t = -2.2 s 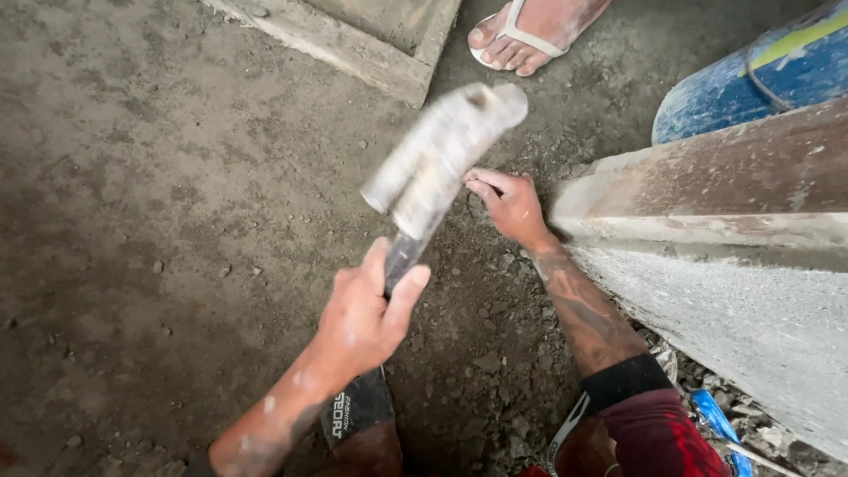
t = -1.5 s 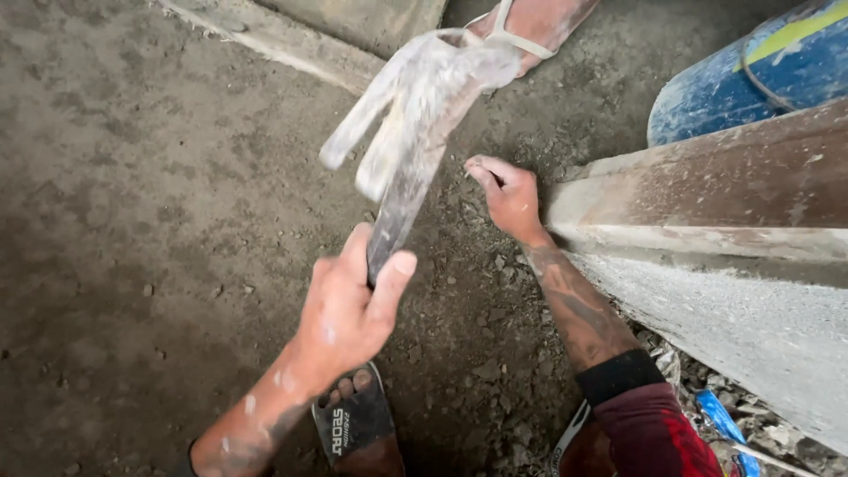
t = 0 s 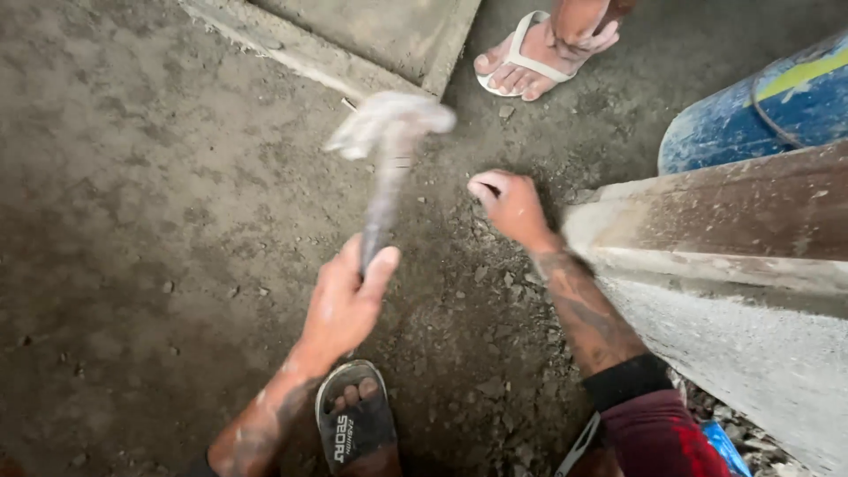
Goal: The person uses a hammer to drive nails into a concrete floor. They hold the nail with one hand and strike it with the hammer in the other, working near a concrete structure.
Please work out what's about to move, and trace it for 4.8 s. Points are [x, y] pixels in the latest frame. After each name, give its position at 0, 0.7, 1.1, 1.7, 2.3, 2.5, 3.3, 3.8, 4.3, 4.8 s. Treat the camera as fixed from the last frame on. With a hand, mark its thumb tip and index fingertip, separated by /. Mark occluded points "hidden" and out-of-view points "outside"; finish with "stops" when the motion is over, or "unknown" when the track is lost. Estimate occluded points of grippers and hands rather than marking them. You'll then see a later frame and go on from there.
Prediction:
claw hammer: [391, 172] [342, 305] [343, 305] [345, 305] [379, 305] [437, 271] [452, 265] [449, 220] [411, 223] [451, 254]
long metal nail: [350, 105] [369, 155] [419, 211] hidden hidden hidden [521, 351] hidden hidden hidden
left hand: [398, 256]/[384, 275] [372, 357]/[360, 372] [374, 358]/[360, 371] [376, 357]/[363, 371] [396, 358]/[382, 368] [442, 331]/[428, 339] [449, 323]/[428, 321] [457, 275]/[438, 293] [428, 264]/[417, 268] [458, 293]/[440, 294]
right hand: [469, 179]/[466, 180] [395, 166]/[397, 168] [443, 237]/[452, 237] [506, 262]/[495, 253] [539, 401]/[527, 391] [659, 455]/[659, 456] [498, 379]/[513, 393] [503, 310]/[496, 296] [482, 313]/[475, 310] [487, 336]/[483, 339]

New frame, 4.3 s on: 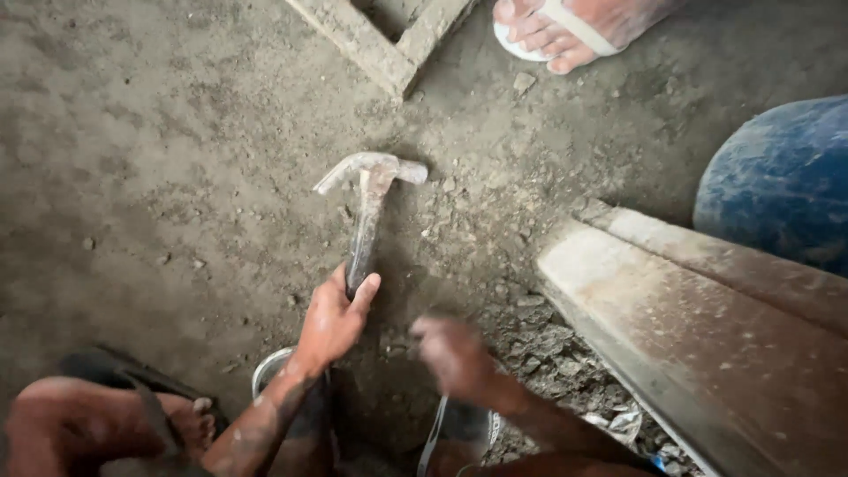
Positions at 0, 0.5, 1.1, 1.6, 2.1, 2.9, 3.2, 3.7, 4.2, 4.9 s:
claw hammer: [368, 216] [409, 264] [449, 278] [487, 261] [486, 225] [467, 310] [359, 303] [364, 322] [321, 364] [386, 294]
long metal nail: hidden hidden [432, 348] [436, 350] [435, 344] [433, 365] [447, 337] [473, 289] [421, 322] [498, 242]
left hand: [375, 276]/[369, 268] [404, 316]/[387, 307] [429, 330]/[408, 336] [456, 322]/[434, 321] [461, 312]/[444, 310] [436, 358]/[424, 354] [358, 365]/[339, 374] [361, 384]/[351, 371] [326, 427]/[314, 429] [338, 343]/[331, 326]
right hand: [430, 338]/[424, 332] [434, 356]/[431, 353] [441, 358]/[434, 352] [442, 358]/[436, 347] [440, 357]/[435, 344] [439, 374]/[444, 377] [499, 267]/[490, 251] [464, 303]/[452, 289] [414, 345]/[406, 323] [489, 260]/[487, 244]

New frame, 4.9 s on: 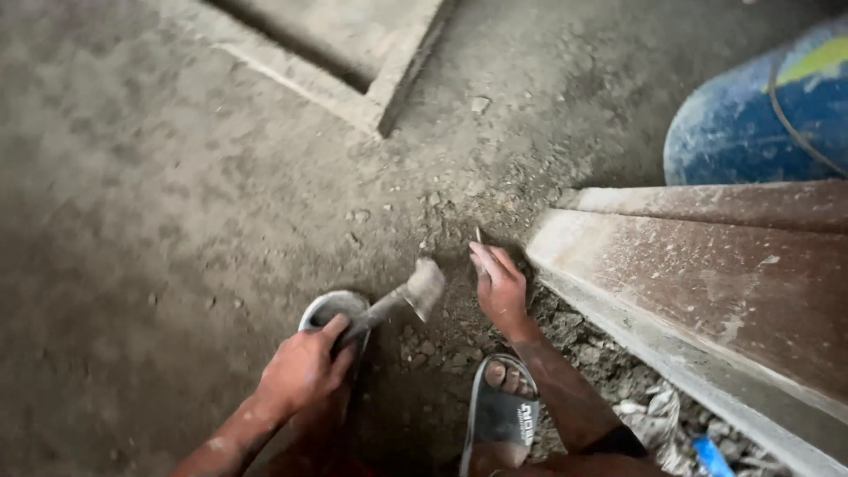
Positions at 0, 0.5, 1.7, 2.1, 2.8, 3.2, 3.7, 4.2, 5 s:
claw hammer: [391, 302] [414, 327] [418, 314] [410, 315] [430, 287] [434, 295] [433, 282] [434, 283] [362, 262]
long metal nail: [480, 241] [477, 244] [476, 242] [485, 232] [499, 236] [502, 236] [503, 233] [506, 229] hidden
left hand: [355, 349]/[348, 336] [379, 325]/[369, 290] [384, 324]/[368, 296] [378, 323]/[365, 293] [397, 311]/[382, 283] [404, 310]/[385, 280] [407, 299]/[386, 271] [401, 306]/[384, 276] [353, 290]/[334, 298]
right hand: [475, 258]/[471, 245] [475, 259]/[467, 245] [476, 264]/[464, 250] [477, 258]/[464, 245] [486, 258]/[482, 250] [492, 252]/[488, 242] [491, 249]/[489, 240] [493, 246]/[491, 238] [479, 240]/[499, 221]

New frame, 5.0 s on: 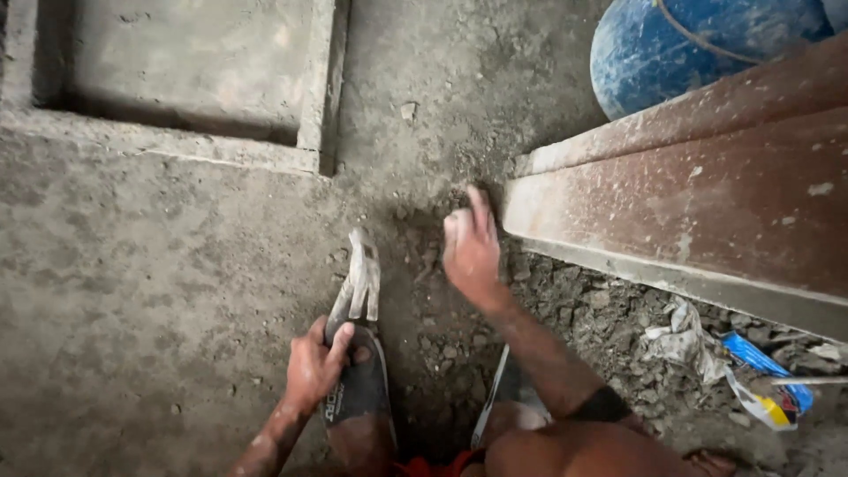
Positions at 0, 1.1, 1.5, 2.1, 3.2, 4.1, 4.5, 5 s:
claw hammer: [348, 298] [460, 296] [450, 305] [458, 329] [440, 313] [369, 318] [326, 324] [314, 249]
long metal nail: hidden [489, 224] [484, 222] [483, 248] [478, 251] hidden hidden [385, 181]
left hand: [349, 327]/[336, 342] [438, 325]/[415, 320] [424, 326]/[404, 327] [431, 349]/[403, 335] [420, 336]/[398, 329] [382, 362]/[362, 376] [343, 363]/[352, 366] [332, 304]/[323, 328]
right hand: [446, 237]/[457, 213] [479, 233]/[480, 227] [478, 246]/[479, 230] [482, 264]/[479, 256] [475, 276]/[470, 266] [432, 246]/[429, 211] [445, 258]/[440, 269] [380, 185]/[389, 187]

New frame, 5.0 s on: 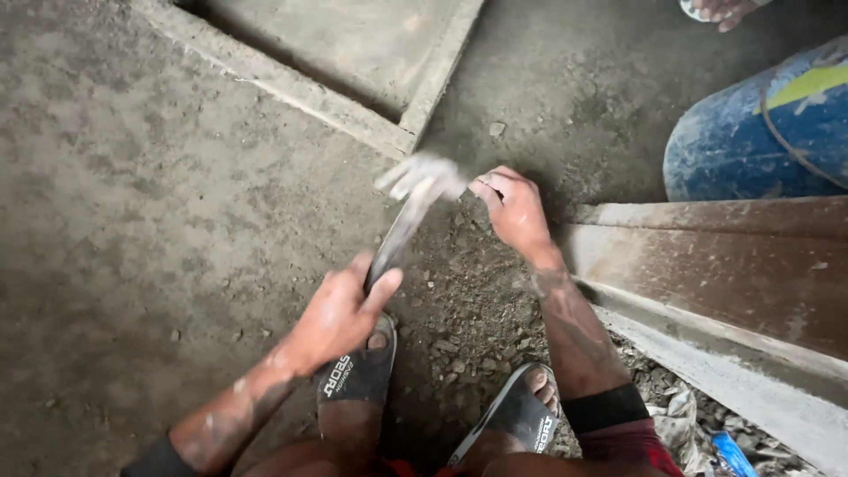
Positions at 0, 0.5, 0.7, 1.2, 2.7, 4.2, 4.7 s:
claw hammer: [405, 221] [429, 165] [430, 198] [420, 198] [401, 168] [374, 245] [368, 238]
long metal nail: [474, 183] [476, 187] [481, 186] [495, 181] [453, 181] [443, 207] [440, 206]
left hand: [407, 279]/[384, 299] [423, 234]/[400, 246] [432, 243]/[405, 263] [416, 254]/[394, 278] [399, 236]/[379, 259] [385, 304]/[364, 310] [382, 285]/[368, 305]
right hand: [470, 185]/[474, 190] [466, 190]/[471, 192] [463, 189]/[467, 191] [492, 178]/[495, 176] [448, 183]/[445, 182] [437, 213]/[437, 210] [436, 209]/[431, 210]

